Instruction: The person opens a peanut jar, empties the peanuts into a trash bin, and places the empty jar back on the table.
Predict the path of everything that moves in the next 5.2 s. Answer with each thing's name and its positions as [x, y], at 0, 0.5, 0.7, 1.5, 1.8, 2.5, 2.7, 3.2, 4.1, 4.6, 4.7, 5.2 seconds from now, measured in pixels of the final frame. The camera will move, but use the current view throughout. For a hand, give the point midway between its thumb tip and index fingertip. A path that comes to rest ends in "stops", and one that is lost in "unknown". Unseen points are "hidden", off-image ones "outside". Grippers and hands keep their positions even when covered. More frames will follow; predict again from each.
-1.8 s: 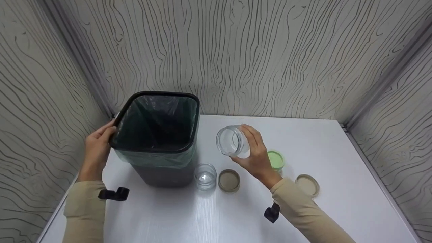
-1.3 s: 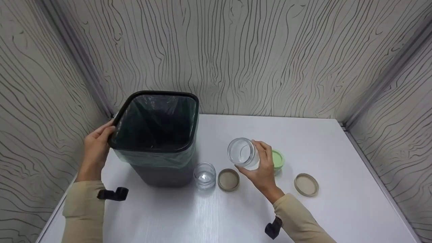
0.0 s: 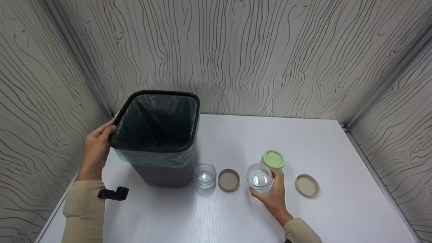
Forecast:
empty clear glass jar: [260, 178] [272, 182] [279, 183] [286, 177] [286, 176] [287, 177] [287, 177] [286, 177] stops
left hand: [123, 127] [122, 127] [123, 127] [122, 128] [122, 127] [116, 127] [113, 128] [111, 138] [132, 170] [166, 184] [175, 187] [209, 196]
right hand: [265, 184] [277, 189] [284, 190] [290, 186] [290, 185] [292, 184] [293, 184] [293, 184] [287, 180] [285, 177] [285, 176] [283, 171]

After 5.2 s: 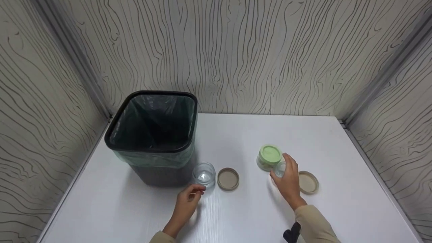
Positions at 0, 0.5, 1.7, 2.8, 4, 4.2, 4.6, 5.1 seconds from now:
glass peanut jar: [268, 162] [268, 162] [265, 161] [264, 162] [260, 162] [259, 163] [255, 164] [247, 165]
green jar lid: [270, 153] [270, 153] [269, 153] [267, 154] [264, 155] [263, 157] [260, 158] [254, 162]
left hand: [209, 196] [218, 196] [221, 199] [220, 197] [223, 188] [225, 185] [226, 177] [234, 174]
right hand: [282, 168] [281, 164] [275, 159] [273, 159] [269, 161] [267, 163] [264, 163] [257, 168]

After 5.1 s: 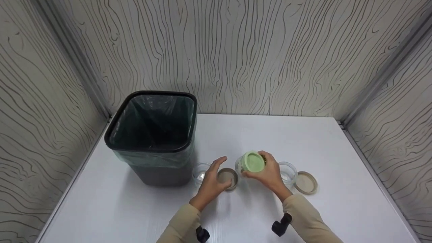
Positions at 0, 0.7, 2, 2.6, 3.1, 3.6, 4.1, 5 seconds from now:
glass peanut jar: [246, 165] [240, 169] [234, 171] [232, 173] [233, 176] [232, 178] stops
green jar lid: [253, 162] [249, 166] [242, 166] [241, 169] [243, 172] [242, 174] [246, 172] [247, 174]
left hand: [234, 174] [239, 177] [241, 176] [239, 180] [240, 182] [239, 185] [236, 188] [236, 188]
right hand: [256, 168] [250, 172] [243, 172] [244, 174] [245, 177] [243, 182] [246, 179] [249, 180]

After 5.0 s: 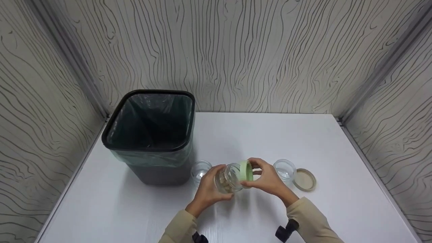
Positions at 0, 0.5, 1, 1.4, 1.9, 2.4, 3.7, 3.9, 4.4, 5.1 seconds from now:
green jar lid: [246, 172] [250, 174] [256, 182] [263, 190] [269, 194] [277, 196] [294, 197] stops
right hand: [248, 178] [252, 180] [258, 187] [265, 195] [271, 198] [280, 200] [298, 199] [300, 200] [305, 202] [301, 204]

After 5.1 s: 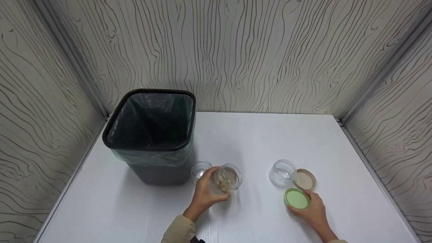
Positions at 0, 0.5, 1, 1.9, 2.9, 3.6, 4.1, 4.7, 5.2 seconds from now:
glass peanut jar: [226, 178] [225, 179] [224, 178] [219, 174] [224, 158] [213, 140] [194, 127] [174, 119] [160, 116]
left hand: [230, 186] [230, 186] [228, 185] [223, 181] [228, 165] [216, 148] [198, 135] [178, 128] [165, 123]
right hand: [301, 204] [299, 205] [300, 202] [295, 191] [256, 186] [235, 177] [220, 167] [207, 154] [197, 138]

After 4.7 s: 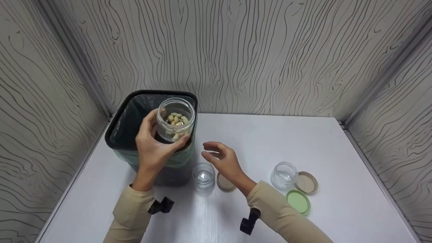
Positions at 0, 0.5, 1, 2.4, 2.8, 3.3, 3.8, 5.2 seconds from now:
glass peanut jar: [175, 120] [162, 117] [151, 115] [136, 113] [136, 113] stops
left hand: [179, 129] [167, 124] [156, 123] [139, 119] [137, 120] [139, 121] [137, 122] [136, 116]
right hand: [208, 155] [198, 140] [193, 140] stops

